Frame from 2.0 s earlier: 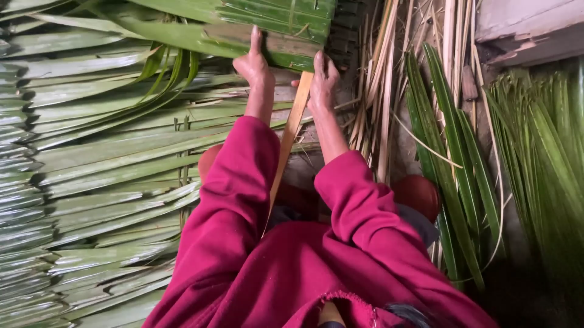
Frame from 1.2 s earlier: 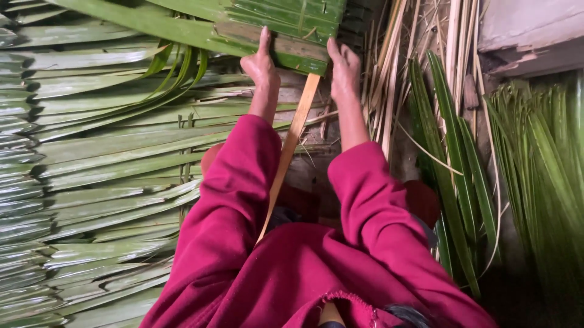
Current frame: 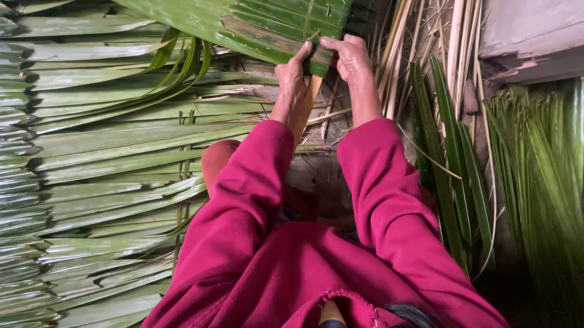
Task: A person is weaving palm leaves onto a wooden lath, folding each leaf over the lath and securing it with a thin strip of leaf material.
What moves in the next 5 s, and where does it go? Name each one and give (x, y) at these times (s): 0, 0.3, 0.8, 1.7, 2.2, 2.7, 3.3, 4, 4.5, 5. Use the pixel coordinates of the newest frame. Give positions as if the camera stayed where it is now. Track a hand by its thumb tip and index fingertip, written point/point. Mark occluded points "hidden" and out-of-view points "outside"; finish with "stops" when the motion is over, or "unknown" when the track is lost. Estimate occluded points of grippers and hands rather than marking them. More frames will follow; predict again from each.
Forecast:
palm leaf panel on wooden lath: (281, 26) (283, 24) (284, 7) (284, 8) (285, 11) (284, 13) (283, 13) (285, 10) (286, 9) (288, 6)
thin green binding strip: (309, 16) (309, 16) outside (348, 34) (341, 37) (333, 41) (327, 43) (318, 47) (312, 37) (316, 32)
left hand: (308, 45)/(309, 49) (308, 46)/(309, 53) (315, 44)/(315, 54) (311, 46)/(312, 48) (308, 46)/(312, 48) (313, 47)/(312, 48) (311, 50)/(310, 46) (318, 60)/(314, 40) (312, 46)/(309, 43) (313, 41)/(313, 39)
right hand: (324, 42)/(328, 37) (325, 43)/(327, 38) outside (335, 27)/(333, 25) (333, 28)/(332, 28) (332, 30)/(330, 24) (333, 34)/(329, 25) (331, 27)/(326, 28) (336, 47)/(333, 36) (354, 94)/(346, 74)

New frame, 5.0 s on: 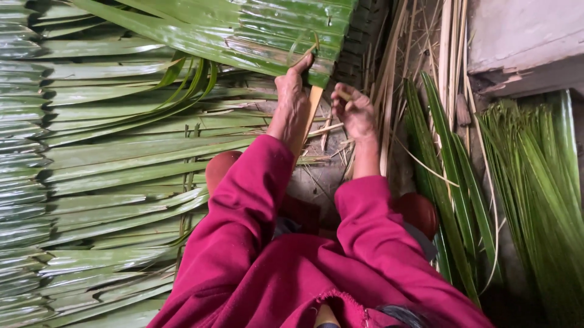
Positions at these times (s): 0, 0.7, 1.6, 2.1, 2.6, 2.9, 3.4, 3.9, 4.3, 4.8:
palm leaf panel on wooden lath: (285, 29) (281, 31) (282, 32) (280, 33) (278, 34) (278, 36) (275, 38) (273, 41) (274, 41) (278, 37)
thin green binding strip: (310, 51) (307, 52) (307, 55) (306, 56) (305, 59) (306, 64) (300, 66) (302, 83) (300, 95) (308, 56)
left hand: (308, 59)/(307, 58) (304, 61)/(305, 63) (303, 62)/(303, 62) (304, 60)/(302, 59) (300, 59)/(301, 59) (298, 63)/(301, 65) (298, 66)/(300, 74) (300, 66)/(299, 77) (302, 66)/(301, 73) (302, 66)/(303, 74)
right hand: (348, 105)/(339, 87) (318, 73)/(319, 62) (320, 72)/(322, 63) (324, 71)/(319, 66) (333, 73)/(333, 67) (306, 70)/(311, 68) (310, 75)/(308, 74) (304, 100)/(304, 100) (304, 126)/(305, 126) (346, 61)/(357, 48)

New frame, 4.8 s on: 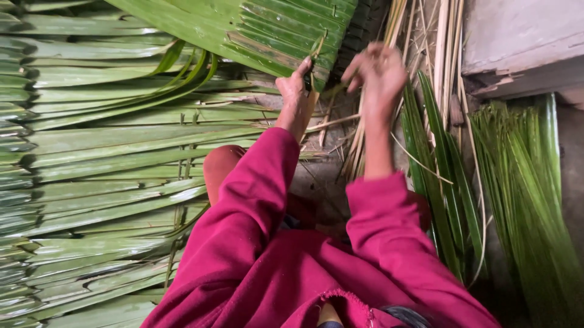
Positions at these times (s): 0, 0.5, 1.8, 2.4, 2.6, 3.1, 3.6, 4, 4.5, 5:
palm leaf panel on wooden lath: (285, 29) (282, 28) (290, 31) (283, 32) (282, 34) (283, 37) (280, 35) (281, 37) stops
thin green binding strip: (319, 50) (333, 50) (326, 52) (322, 53) (322, 51) (329, 46) (332, 44) (337, 47) (342, 49) (323, 44)
right hand: (358, 57)/(369, 43) (333, 24)/(335, 20) (316, 77)/(319, 84) (312, 79)/(317, 87) (306, 81)/(311, 77) (310, 77)/(313, 83) (310, 80)/(313, 85) (309, 87)/(312, 93) (309, 94)/(312, 98) (305, 93)/(313, 102)

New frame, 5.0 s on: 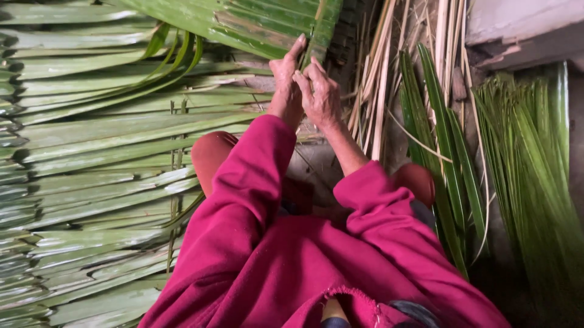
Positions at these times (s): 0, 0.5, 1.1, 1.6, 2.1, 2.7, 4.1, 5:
thin green binding strip: (318, 23) (319, 20) (306, 20) stops
pair of long green palm leaves: hidden (431, 158) (426, 133) (428, 133) (424, 132) (418, 122) (393, 115) (383, 121)
left hand: (303, 44)/(302, 47) (303, 46)/(302, 48) (282, 70)/(276, 67) (316, 87)/(315, 79) (347, 103)/(345, 101) (382, 105)/(362, 95) (381, 94)/(376, 95) (367, 96)/(363, 101)
right hand: (300, 76)/(307, 86) (298, 81)/(305, 86) (424, 124)/(431, 119) (418, 129)/(422, 124) (428, 124)/(437, 119) (425, 116)/(431, 111) (411, 100)/(407, 89) (390, 98)/(381, 90)

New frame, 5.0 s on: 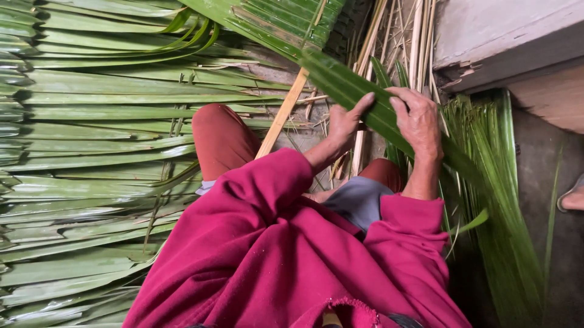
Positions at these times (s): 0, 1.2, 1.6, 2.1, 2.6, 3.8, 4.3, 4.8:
pair of long green palm leaves: (388, 118) (328, 96) (323, 96) (323, 97) (324, 98) (327, 104) (328, 104) (327, 96)
left hand: (372, 95)/(366, 100) (279, 58)/(266, 73) (280, 60)/(276, 70) (282, 62)/(276, 65) (284, 60)/(279, 62) (295, 74)/(287, 76) (293, 72)/(288, 75) (302, 73)/(284, 88)
right hand: (395, 98)/(387, 90) (316, 86)/(324, 87) (308, 80)/(321, 90) (305, 79)/(319, 87) (301, 77)/(316, 87) (301, 77)/(314, 87) (301, 80)/(307, 90) (302, 76)/(308, 79)

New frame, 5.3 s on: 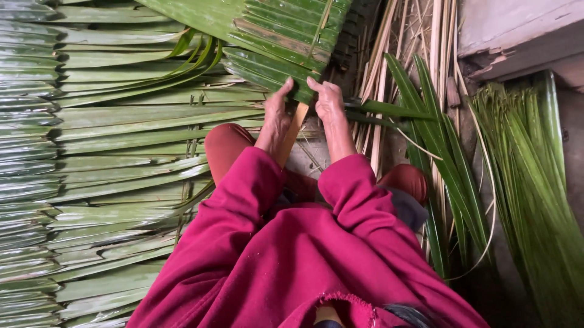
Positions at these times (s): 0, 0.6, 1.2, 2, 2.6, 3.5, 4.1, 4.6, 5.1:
palm leaf panel on wooden lath: (283, 23) (283, 23) (283, 23) (283, 23) (284, 33) (280, 36) (277, 35) (280, 34) (282, 24)
thin green binding strip: (322, 22) (322, 22) (322, 22) (322, 22) (322, 22) (322, 22) (322, 22) (322, 22) (334, 12)
pair of long green palm leaves: (310, 91) (267, 66) (257, 65) (252, 79) (257, 66) (256, 58) (253, 58) (251, 57) (254, 51)
left hand: (288, 74)/(289, 86) (274, 57)/(272, 71) (256, 54)/(254, 61) (255, 67)/(260, 85) (258, 55)/(261, 72) (257, 46)/(254, 69) (257, 43)/(262, 61) (303, 66)/(293, 72) (306, 63)/(305, 71)
right hand: (309, 79)/(327, 83) (310, 79)/(321, 88) (308, 80)/(322, 82) (320, 83)/(326, 79) (326, 81)/(334, 76) (314, 61)/(315, 65) (311, 62)/(326, 65) (314, 65)/(324, 65) (336, 15)/(338, 5)

